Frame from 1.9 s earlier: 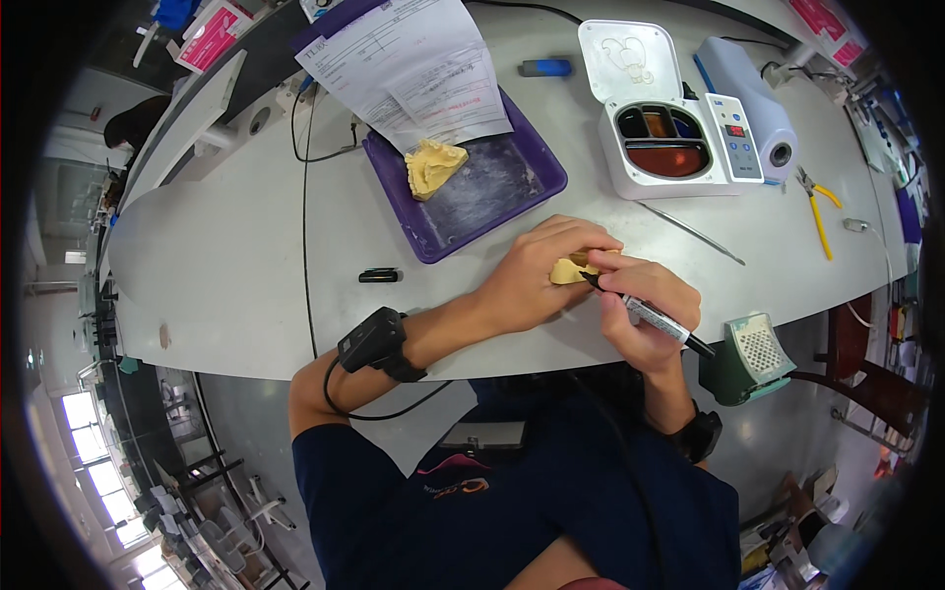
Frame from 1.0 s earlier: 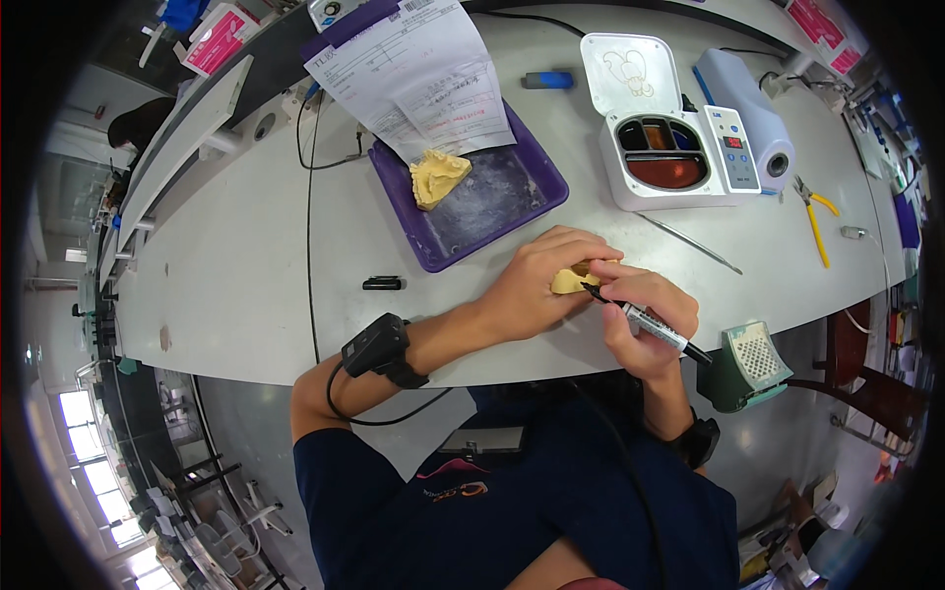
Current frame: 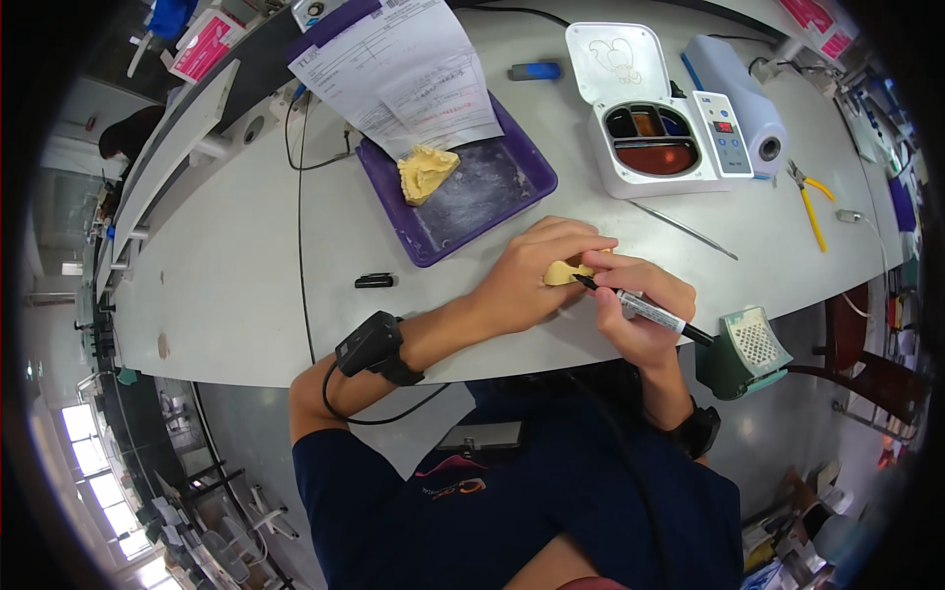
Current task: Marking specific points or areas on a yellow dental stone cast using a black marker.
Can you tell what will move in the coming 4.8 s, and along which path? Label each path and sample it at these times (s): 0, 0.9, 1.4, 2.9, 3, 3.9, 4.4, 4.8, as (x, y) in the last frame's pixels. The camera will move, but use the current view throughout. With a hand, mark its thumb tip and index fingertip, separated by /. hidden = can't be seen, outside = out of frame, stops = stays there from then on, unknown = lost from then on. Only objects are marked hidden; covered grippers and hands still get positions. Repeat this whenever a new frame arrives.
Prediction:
yellow dental stone cast: (564, 273) (565, 272) (566, 272) (569, 270) (570, 269) (573, 269) (463, 135) (468, 157)
black marker: (647, 310) (647, 308) (652, 306) (657, 307) (661, 306) (664, 305) (691, 300) (686, 297)
left hand: (585, 284)/(610, 243) (585, 283)/(610, 244) (583, 286)/(609, 244) (586, 283)/(609, 244) (585, 283)/(609, 244) (594, 282)/(609, 244) (404, 104)/(471, 81) (450, 166)/(480, 103)
right hand: (601, 286)/(602, 275) (603, 284)/(602, 272) (604, 285)/(603, 273) (610, 286)/(611, 274) (611, 286)/(614, 272) (627, 285)/(629, 275) (660, 272)/(661, 262) (649, 270)/(651, 258)

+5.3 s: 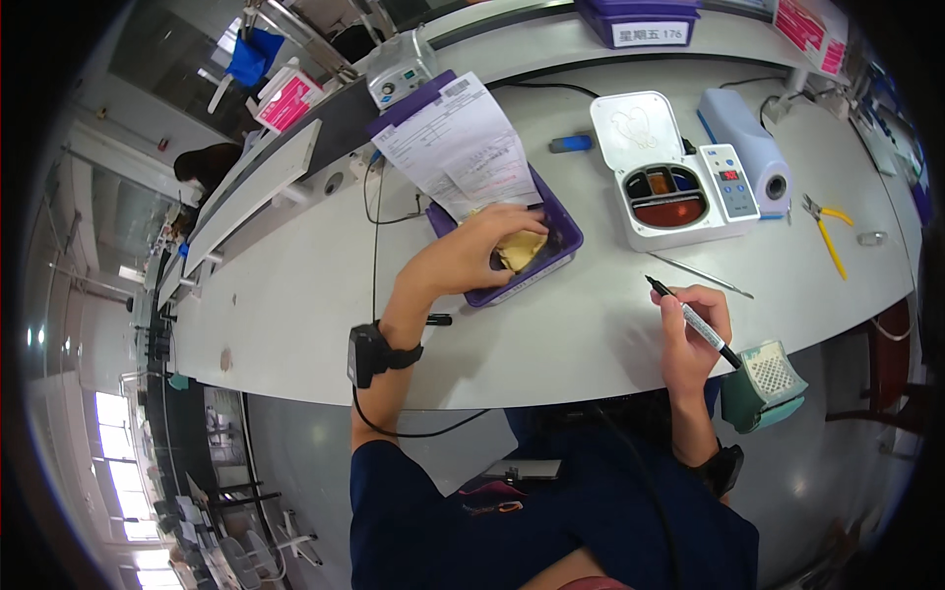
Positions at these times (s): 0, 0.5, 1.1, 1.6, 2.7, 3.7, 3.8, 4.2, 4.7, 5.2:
black marker: (697, 323) (659, 322) (603, 338) (600, 338) (609, 317) (604, 296) (604, 296) (594, 298) stops
black marker cap: (439, 320) (439, 320) (521, 344) (529, 346) (591, 279) (588, 267) (587, 267) (593, 261) (584, 265) (584, 265)
white paper forms: (461, 147) (461, 147) (461, 147) (461, 147) (461, 147) (436, 126) (436, 124) (438, 163) (390, 152) (409, 154)
left hand: (504, 275)/(535, 233) (439, 336)/(429, 310) (505, 336)/(519, 347) (518, 338)/(531, 351) (448, 226)/(455, 210) (512, 150)/(504, 140) (510, 147)/(503, 138) (434, 154)/(446, 129) (388, 129)/(366, 88) (402, 125)/(388, 93)
right hand: (662, 301)/(670, 298) (637, 319)/(637, 292) (585, 352)/(587, 330) (585, 350)/(587, 333) (617, 335)/(595, 304) (629, 335)/(593, 298) (629, 335)/(594, 297) (595, 350)/(592, 293) (580, 363)/(589, 306) (589, 345)/(593, 303)

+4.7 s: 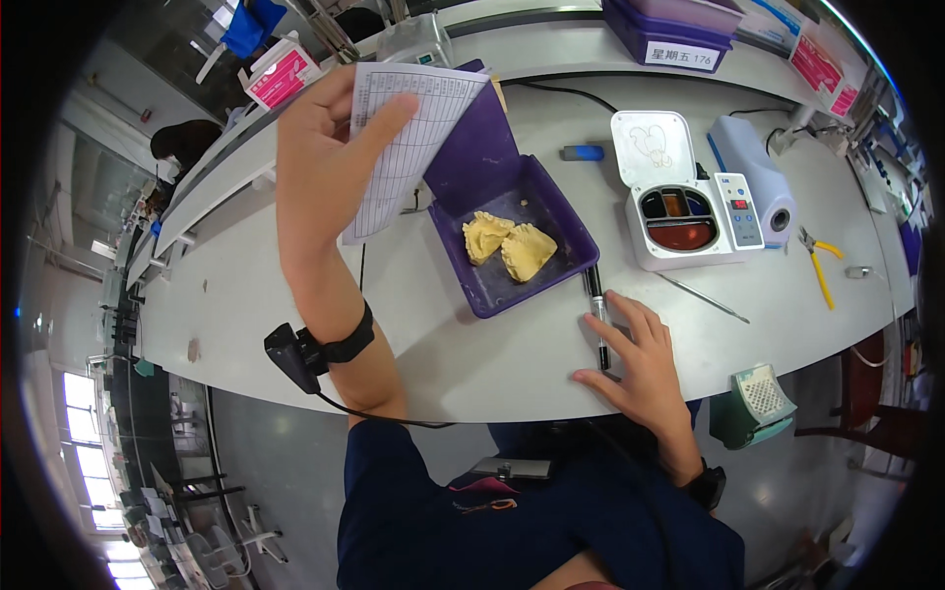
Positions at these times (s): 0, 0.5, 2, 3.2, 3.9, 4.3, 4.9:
white paper forms: (406, 140) (430, 144) (409, 149) (384, 172) (462, 140) (475, 146) (475, 146)
small blue stamp: (588, 152) (588, 152) (637, 332) (461, 138) (653, 314) (657, 347) (655, 344)
gray stamp cap: (569, 152) (569, 152) (631, 321) stops
left hand: (414, 113)/(391, 64) (426, 112)/(413, 74) (415, 100)/(407, 97) (404, 108)/(426, 121) (513, 198)/(511, 180) (493, 234)/(486, 207) (483, 234)/(488, 209)
right hand: (580, 377)/(593, 322) (593, 361)/(600, 319) (648, 354)/(642, 319) (472, 157)/(457, 116) (649, 327)/(665, 319) (657, 360)/(669, 353) (653, 357)/(666, 350)

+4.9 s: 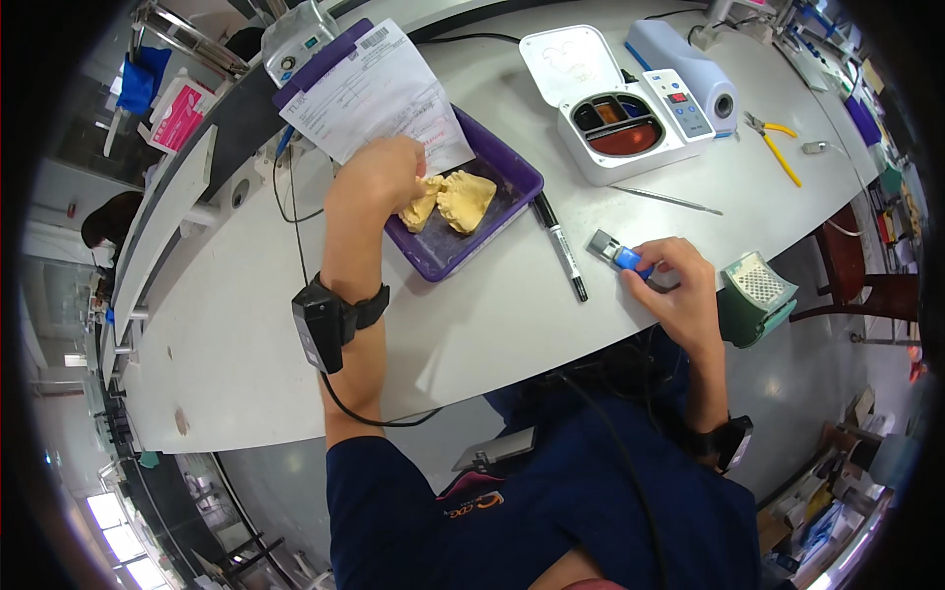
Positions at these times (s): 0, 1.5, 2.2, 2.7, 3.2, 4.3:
yellow dental stone cast: (465, 201) (465, 201) (465, 201) (472, 193) (538, 176) (814, 113)
yellow dental stone cast: (419, 204) (426, 220) (426, 220) (421, 215) (500, 219) (808, 98)
white paper forms: (376, 100) (376, 100) (376, 100) (381, 118) (365, 103) (805, 50)
purple plastic tray: (456, 199) (456, 199) (452, 197) (449, 196) (511, 175) (809, 106)
left hand: (416, 200)/(415, 174) (475, 184)/(458, 146) (338, 89)/(312, 75) (338, 92)/(321, 76) (206, 84)/(240, 61) (384, 348)/(364, 350)
right hand: (633, 275)/(645, 264) (624, 271)/(595, 225) (576, 257)/(568, 193) (441, 288)/(458, 262) (561, 300)/(567, 271) (804, 134)/(811, 123)

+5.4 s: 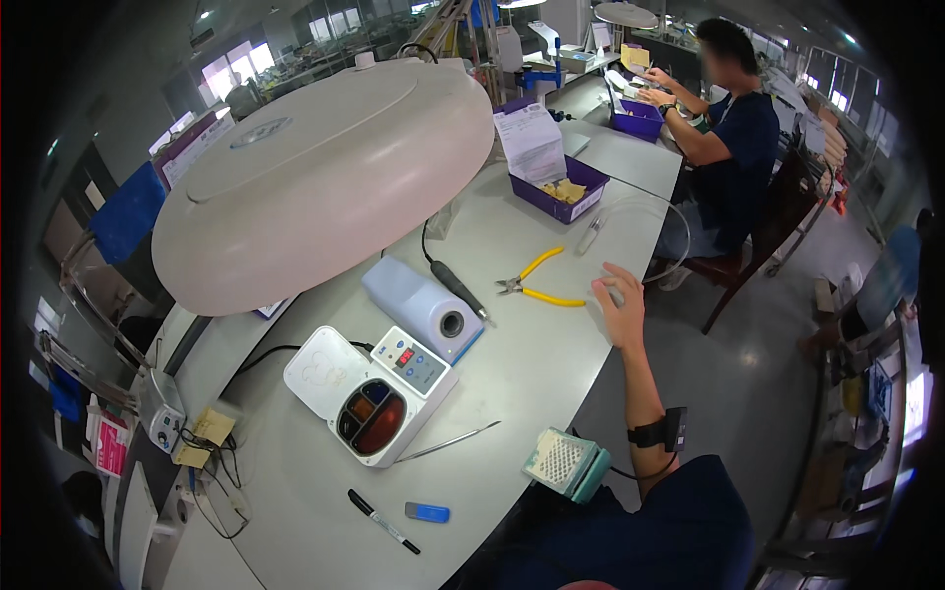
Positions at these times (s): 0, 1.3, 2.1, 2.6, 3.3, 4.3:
right hand: (595, 287)/(599, 285) (629, 279)/(644, 256) (624, 265)/(647, 247) (620, 278)/(642, 259) (620, 284)/(641, 265) (625, 286)/(646, 265)

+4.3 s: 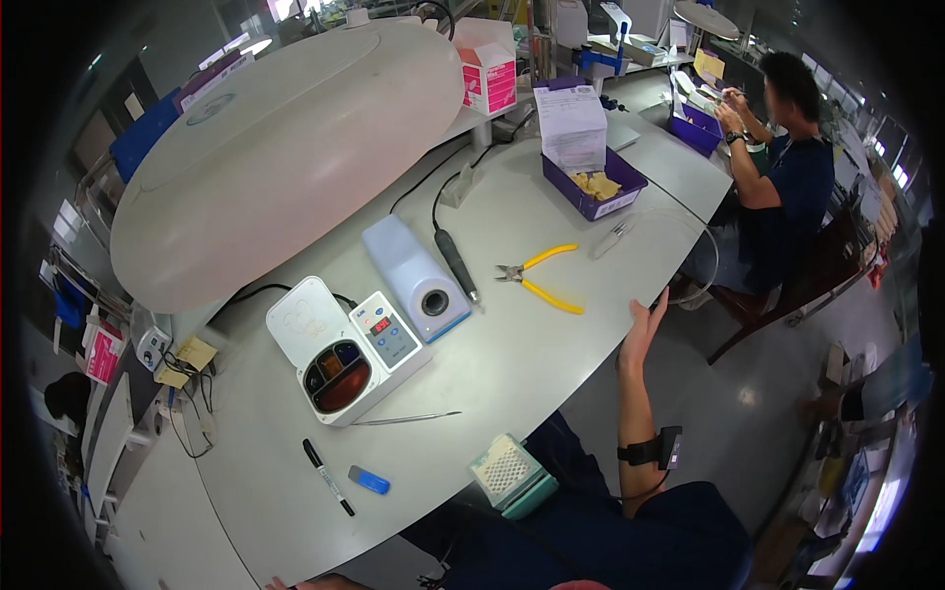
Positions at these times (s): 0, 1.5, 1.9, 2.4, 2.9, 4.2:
left hand: (284, 584)/(272, 575) outside/(231, 585) outside/(239, 583) outside/(258, 575) (245, 580)/(246, 569) (421, 573)/(433, 569)
right hand: (636, 301)/(665, 285) (645, 300)/(663, 281) (648, 296)/(666, 280) (624, 253)/(642, 234) (555, 266)/(573, 242) (657, 255)/(666, 234)

